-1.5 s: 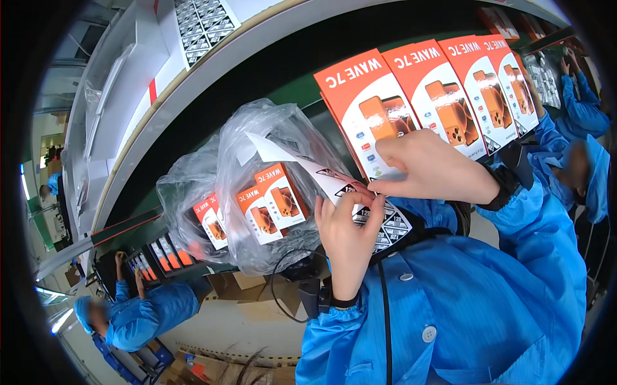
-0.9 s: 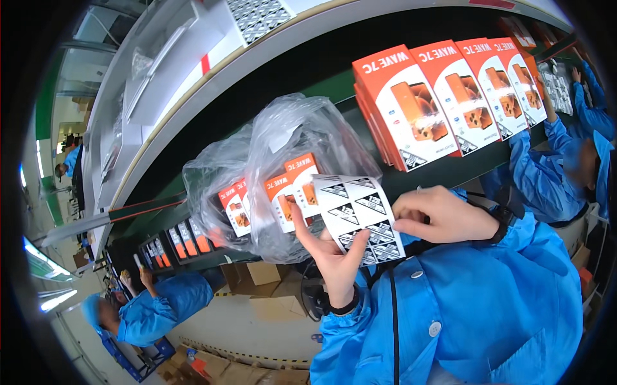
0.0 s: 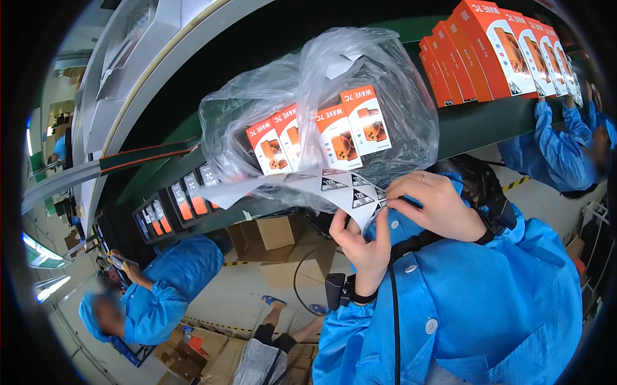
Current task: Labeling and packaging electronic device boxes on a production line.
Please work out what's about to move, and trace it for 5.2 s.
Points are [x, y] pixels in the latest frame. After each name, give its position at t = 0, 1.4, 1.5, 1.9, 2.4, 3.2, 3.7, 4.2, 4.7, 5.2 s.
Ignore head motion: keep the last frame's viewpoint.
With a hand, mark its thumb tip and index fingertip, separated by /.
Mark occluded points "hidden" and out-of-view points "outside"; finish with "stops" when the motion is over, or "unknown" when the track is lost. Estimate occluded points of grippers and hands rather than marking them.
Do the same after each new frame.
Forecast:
sheet of triangular stickers: [308, 188] [324, 189] [325, 189] [346, 185] [346, 184] [296, 171] [291, 187] [291, 188] [281, 195] [266, 215]
left hand: [383, 213]/[335, 202] [338, 197]/[326, 196] [339, 197]/[327, 196] [363, 202]/[348, 193] [374, 203]/[368, 197] [351, 178]/[346, 174] [320, 188]/[319, 185] [321, 190]/[318, 186] [304, 212]/[296, 208] [306, 217]/[279, 217]
right hand: [395, 208]/[396, 200] [366, 151]/[369, 145] [364, 150]/[367, 142] [371, 177]/[375, 161] [381, 196]/[378, 188] [368, 181]/[369, 176] [342, 168]/[344, 167] [341, 169]/[345, 166] [325, 206]/[320, 198] [307, 212]/[301, 204]

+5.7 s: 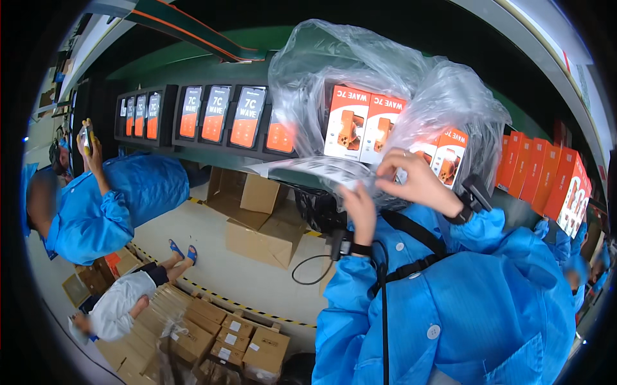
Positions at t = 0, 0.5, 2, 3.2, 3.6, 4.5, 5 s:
sheet of triangular stickers: [316, 170] [309, 207] [317, 194] [314, 177] [311, 182] [327, 151] [321, 133]
left hand: [362, 188]/[348, 184] [323, 215]/[305, 212] [351, 213]/[351, 207] [301, 181]/[307, 159] [297, 185]/[303, 163] [320, 152]/[325, 152] [320, 141]/[324, 138]
right hand: [381, 182]/[383, 175] [370, 158]/[373, 158] [365, 211]/[361, 203] [336, 151]/[339, 153] [338, 152]/[340, 152] [384, 157]/[395, 146] [383, 145]/[390, 140]

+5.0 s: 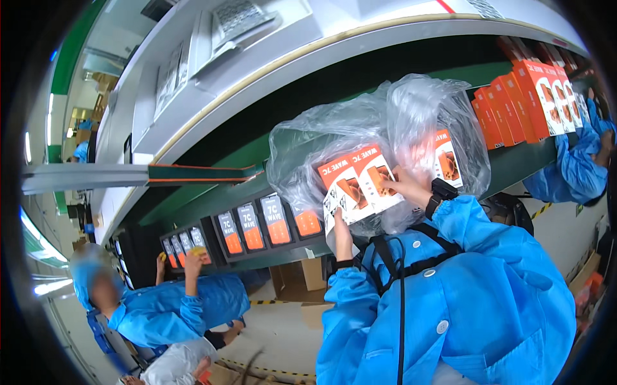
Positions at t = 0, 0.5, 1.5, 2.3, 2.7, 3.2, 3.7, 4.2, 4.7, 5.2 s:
sheet of triangular stickers: [335, 204] [339, 230] [396, 190] [405, 171] [413, 186] [420, 137] [430, 132] [427, 130] [427, 132] [420, 136]
stack of orange WAVE 7C boxes: [345, 188] [392, 211] [535, 96] stops
stack of orange WAVE 7C boxes: [376, 177] [449, 163] [548, 97] stops
stack of orange WAVE 7C boxes: hidden hidden [414, 176] [433, 157] [445, 160] [459, 131] [466, 124] [464, 120] [465, 124] [458, 126]
stack of orange WAVE 7C boxes: [444, 160] [444, 161] [443, 163] [452, 151] [470, 144] [477, 129] [475, 128] [482, 124] stops
left hand: [337, 210]/[340, 206] [350, 238]/[357, 225] [318, 207]/[315, 203] [416, 176]/[412, 170] [425, 190]/[414, 180] [442, 145]/[439, 143] [448, 138]/[441, 137] [447, 136]/[440, 136] [446, 136]/[438, 137] [443, 137]/[435, 138]
right hand: [381, 186]/[386, 178] [479, 180]/[469, 152] [450, 169]/[441, 167] [453, 155]/[443, 154] [477, 154]/[457, 145] [476, 136]/[467, 132] [477, 138]/[468, 134] [483, 133]/[474, 130] [428, 195]/[426, 181] [406, 197]/[404, 191]

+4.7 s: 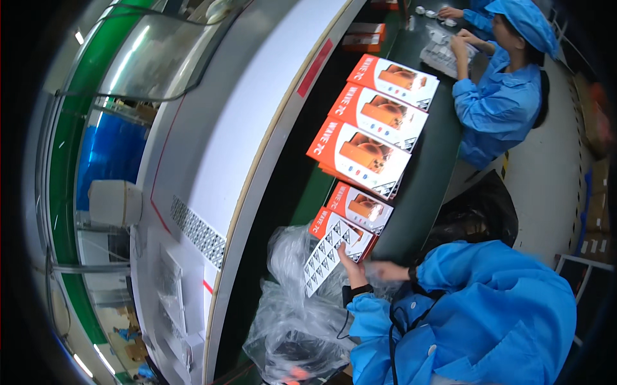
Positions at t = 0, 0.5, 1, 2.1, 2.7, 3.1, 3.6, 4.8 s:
sheet of triangular stickers: [328, 256] [329, 255] [356, 289] [349, 247] [353, 264] stops
clear plastic bag: [294, 337] [294, 337] [294, 337] [284, 347] [303, 378] [419, 362] [489, 297] hidden
clear plastic bag: [304, 265] [304, 265] [304, 265] [305, 299] [352, 370] [427, 342] [491, 287] [470, 234]
black trash bag: [477, 214] [477, 214] [477, 214] [477, 214] [477, 214] [477, 214] [477, 214] [506, 203]
left hand: [342, 246]/[343, 238] [345, 238]/[345, 233] [378, 304]/[372, 294] [338, 318]/[330, 313] [370, 337]/[375, 330] [384, 319]/[383, 313] [471, 299]/[476, 288] [497, 247]/[499, 238]
right hand: [375, 279]/[368, 266] [360, 294]/[357, 289] [370, 281]/[361, 281] [352, 251]/[353, 242] [369, 360]/[369, 367] [429, 362]/[422, 359] [481, 292]/[475, 289] [521, 239]/[518, 234]

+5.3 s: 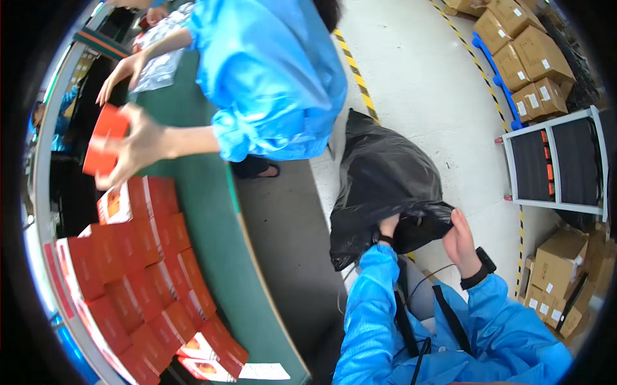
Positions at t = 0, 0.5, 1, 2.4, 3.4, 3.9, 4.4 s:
clear plastic bag: [374, 222] [382, 199] stops
black trash bag: [388, 191] [374, 193] [364, 203] [360, 193] stops
plastic-wrapped bundle of WAVE 7C boxes: hidden hidden [413, 330] [406, 328] [407, 321] [398, 317] [398, 319]
left hand: [404, 212]/[397, 204] [367, 315]/[364, 314] [446, 307]/[445, 303] [405, 327]/[404, 332] [428, 322]/[423, 328] [431, 330]/[426, 331] [436, 332]/[432, 337]
right hand: [456, 211]/[444, 205] [438, 172]/[433, 172] [393, 168]/[388, 146] [411, 307]/[395, 305] [400, 313]/[394, 306] [397, 316]/[395, 307] [397, 316]/[395, 310]

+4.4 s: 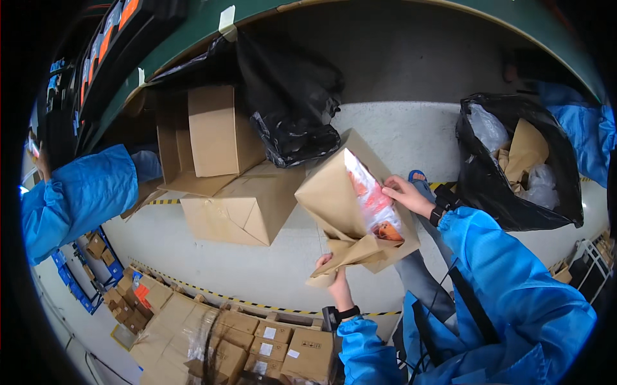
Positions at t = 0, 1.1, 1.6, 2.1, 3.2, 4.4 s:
brown wrapping paper: [352, 207] [354, 200] [351, 202] [344, 214] [331, 201] [319, 226]
plastic-wrapped bundle of WAVE 7C boxes: [372, 199] [372, 199] [372, 199] [372, 199] [382, 223] [363, 205]
left hand: [344, 261]/[331, 255] [346, 244]/[342, 232] [346, 245]/[343, 233] [339, 243]/[333, 230] [363, 283]/[362, 276] [282, 194]/[281, 187]
right hand: [385, 190]/[387, 186] [448, 111]/[450, 111] [403, 191]/[388, 182] [425, 213]/[423, 211] [399, 266]/[402, 251] [390, 258]/[391, 234]

